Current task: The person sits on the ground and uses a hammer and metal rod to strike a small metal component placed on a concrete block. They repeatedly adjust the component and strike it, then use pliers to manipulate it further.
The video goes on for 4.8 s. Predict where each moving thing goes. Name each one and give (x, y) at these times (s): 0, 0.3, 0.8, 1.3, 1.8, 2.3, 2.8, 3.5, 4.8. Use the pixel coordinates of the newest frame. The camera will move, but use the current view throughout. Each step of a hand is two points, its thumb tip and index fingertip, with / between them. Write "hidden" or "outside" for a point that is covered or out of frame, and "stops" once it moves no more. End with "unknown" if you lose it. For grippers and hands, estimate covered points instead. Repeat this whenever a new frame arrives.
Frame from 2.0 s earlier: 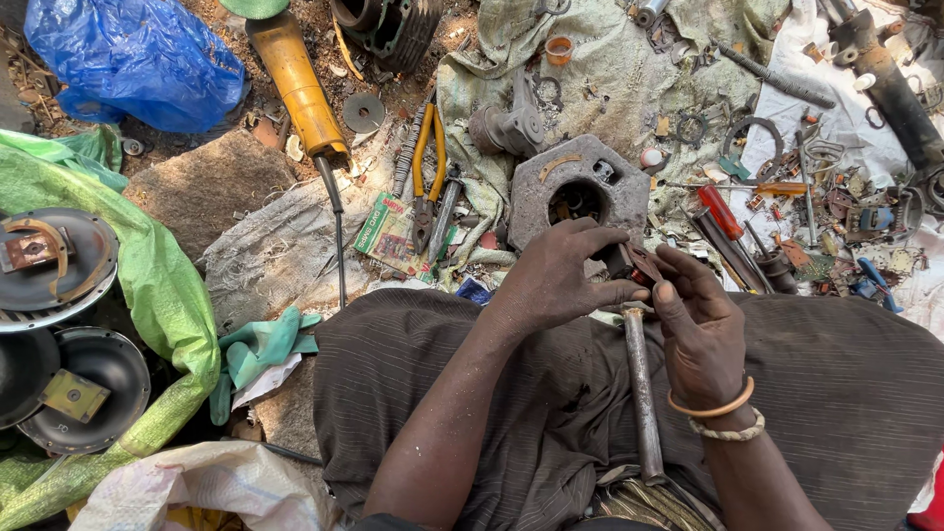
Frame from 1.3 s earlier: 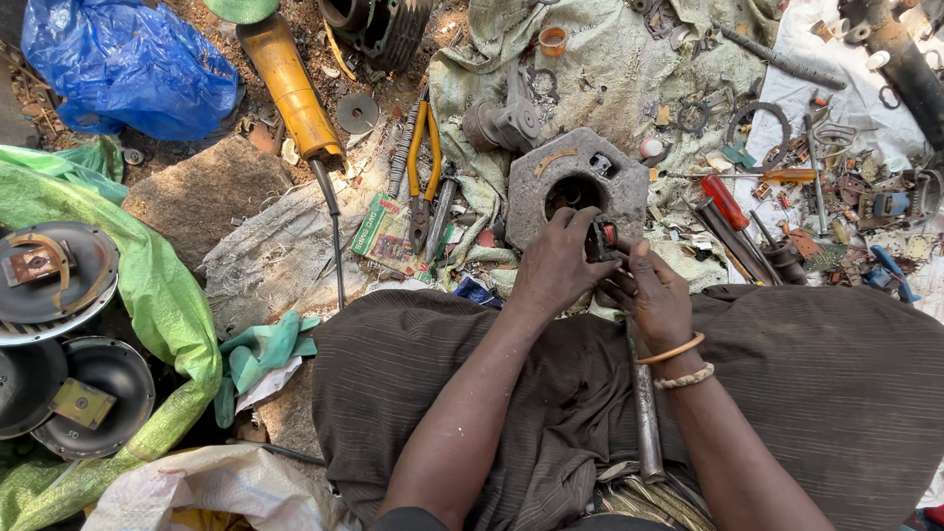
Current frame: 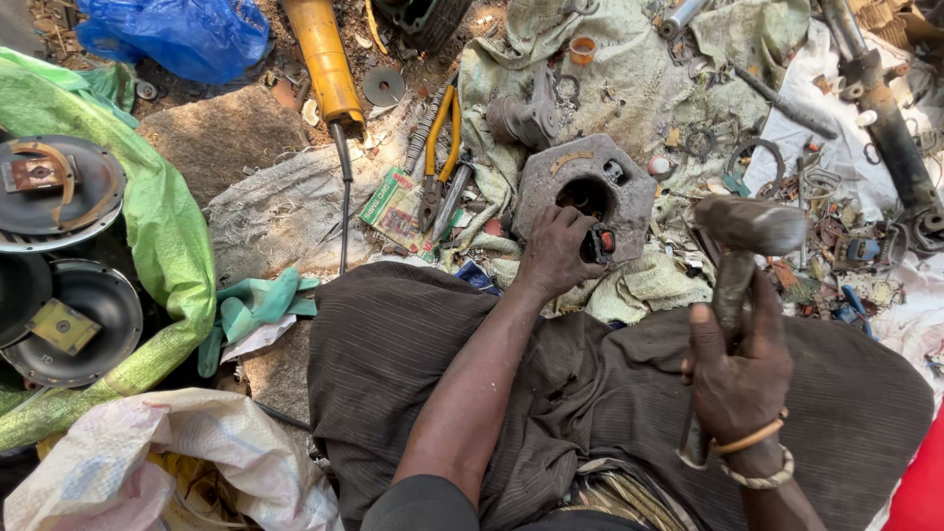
small metal component with red coil: (599, 243) (593, 245) (595, 242) (637, 255) (673, 281) (688, 300) (664, 285) (642, 300) (668, 303)
hammer with steel handle: (727, 310) (642, 303) (642, 301) (631, 363) (632, 380) stops
left hand: (601, 275)/(593, 220) (598, 274)/(591, 220) (595, 275)/(591, 223) (632, 297)/(641, 224) (655, 307)/(671, 249) (680, 301)/(701, 257) (674, 255)/(693, 227) (663, 257)/(648, 246) (677, 276)/(686, 259)
right hand: (701, 317)/(752, 271) (637, 294)/(660, 276) (634, 297)/(660, 281) (631, 312)/(639, 297) (680, 287)/(674, 265) (642, 321)/(670, 273) (626, 301)/(663, 254) (627, 313)/(649, 258) (734, 275)/(660, 276)

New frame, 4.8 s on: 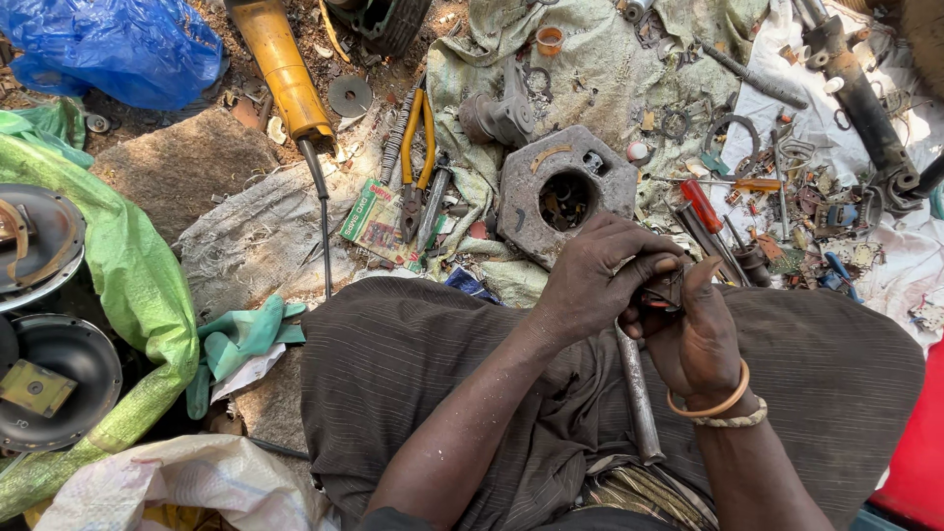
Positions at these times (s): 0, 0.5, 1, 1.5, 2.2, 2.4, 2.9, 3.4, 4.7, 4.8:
small metal component with red coil: (659, 292) (662, 264) (654, 258) (659, 272) (616, 258) (622, 254) (214, 190) (344, 154) (503, 192) (503, 188)
yellow-handled pliers: (415, 162) (415, 162) (415, 162) (415, 162) (415, 162) (415, 162) (415, 162) (429, 102) (542, 299) (542, 301)
left hand: (666, 264)/(673, 247) (669, 281)/(662, 250) (625, 221)/(608, 218) (653, 305)/(661, 232) (635, 274)/(617, 247) (648, 260)/(621, 228) (174, 214)/(178, 168) (359, 148)/(351, 107) (476, 137)/(520, 156) (481, 142)/(516, 154)
right hand: (721, 258)/(648, 265) (731, 236)/(658, 241) (711, 239)/(654, 231) (715, 249)/(646, 239) (679, 248)/(620, 219) (685, 236)/(628, 214) (540, 254)/(540, 236) (439, 175)/(418, 161) (539, 297)/(523, 298) (535, 292)/(516, 286)

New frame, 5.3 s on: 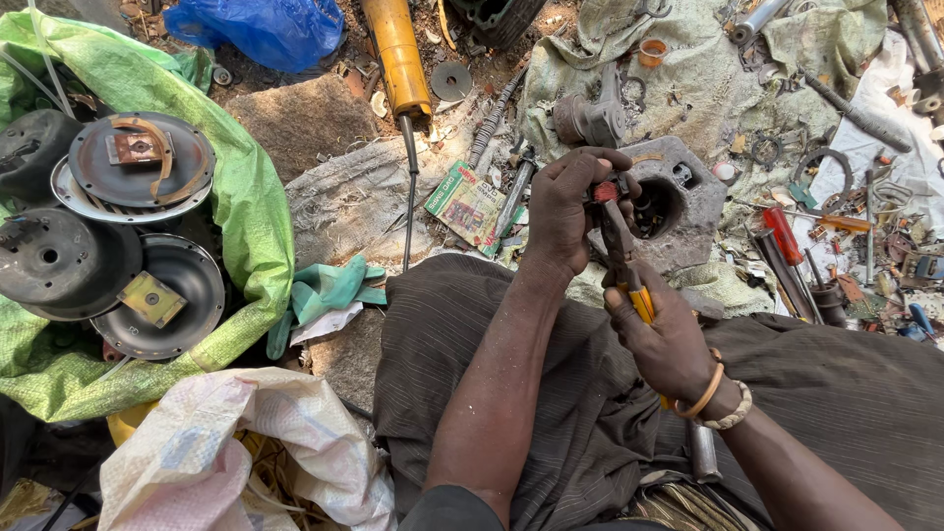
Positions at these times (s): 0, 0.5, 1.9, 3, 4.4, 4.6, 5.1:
small metal component with red coil: (608, 192) (611, 193) (634, 188) (693, 220) (693, 239) (705, 241) (681, 251)
yellow-handled pliers: (631, 283) (629, 326) (717, 288) stops
left hand: (602, 167)/(623, 163) (611, 161)/(623, 149) (604, 148)/(637, 176) (659, 204)/(649, 216) (580, 144)/(578, 138) (567, 141)/(567, 132) (672, 255)/(652, 217)
right hand: (606, 296)/(610, 294) (636, 325)/(606, 318) (713, 271)/(727, 248) (664, 247)/(707, 209) (667, 263)/(731, 234) (658, 269)/(717, 234) (643, 296)/(699, 254)

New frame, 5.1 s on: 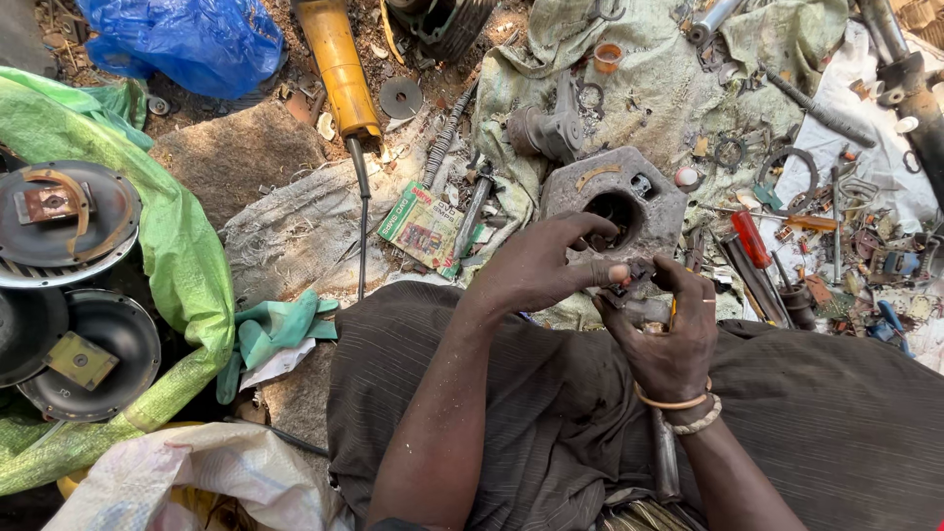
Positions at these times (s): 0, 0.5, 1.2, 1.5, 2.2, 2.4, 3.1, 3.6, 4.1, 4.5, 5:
small metal component with red coil: (630, 276) (599, 274) (596, 266) hidden hidden hidden hidden hidden hidden hidden hidden
hammer with steel handle: (662, 425) (662, 425) (660, 398) (650, 386) (666, 387) (665, 386) (774, 413) (726, 376) (764, 370) (910, 447) (895, 409)
steel chisel rod: (470, 217) (470, 217) (564, 188) (633, 223) (651, 250) (648, 251) (648, 258) (641, 270) (646, 262) (649, 238) (661, 253)
left hand: (626, 275)/(608, 233) (447, 145)/(433, 152) (578, 185)/(563, 161) (642, 253)/(634, 223) (649, 276)/(652, 228) (641, 280)/(647, 226) (629, 287)/(651, 237) (624, 289)/(656, 247) (630, 288)/(651, 244) (647, 264)/(648, 224) (648, 273)/(662, 242)
right hand: (606, 310)/(660, 266) (575, 294)/(621, 252) (622, 374)/(669, 333) (643, 358)/(656, 339) (648, 344)/(647, 343) (647, 347)/(647, 344) (742, 403)/(794, 351) (693, 382)/(740, 305) (731, 371)/(763, 317) (850, 425)/(907, 385) (782, 370)/(859, 305)

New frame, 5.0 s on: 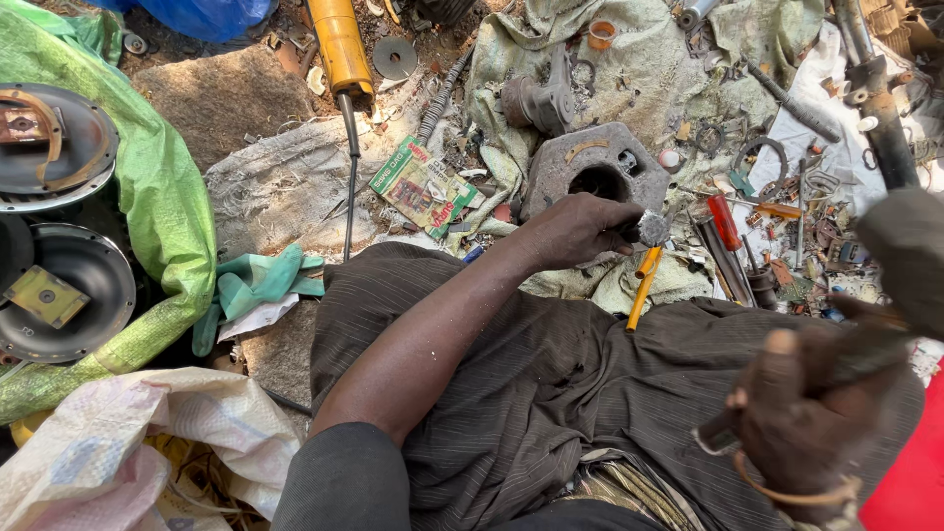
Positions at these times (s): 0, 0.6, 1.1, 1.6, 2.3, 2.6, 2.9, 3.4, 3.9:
small metal component with red coil: hidden hidden (594, 228) (633, 239) (587, 235) hidden hidden hidden hidden
hammer with steel handle: (855, 354) (718, 329) (624, 373) (611, 351) (625, 388) (620, 371) (614, 371) (617, 363) (632, 375)
steel chisel rod: (643, 230) (630, 224) (591, 225) (605, 216) (621, 172) (648, 219) (642, 228) (647, 241) (639, 245)
left hand: (630, 249)/(645, 220) (631, 252)/(636, 219) (599, 256)/(575, 227) (611, 261)/(615, 226) (623, 198)/(618, 157) (646, 249)/(649, 201) (638, 257)/(650, 211) (624, 261)/(655, 222) (616, 263)/(646, 229)
right hand: (753, 332)/(825, 274) (681, 350)/(696, 342) (609, 346)/(596, 344) (614, 299)/(639, 292) (556, 267)/(609, 215) (615, 377)/(652, 349) (603, 397)/(624, 369) (610, 342)/(593, 339) (615, 373)/(622, 354)

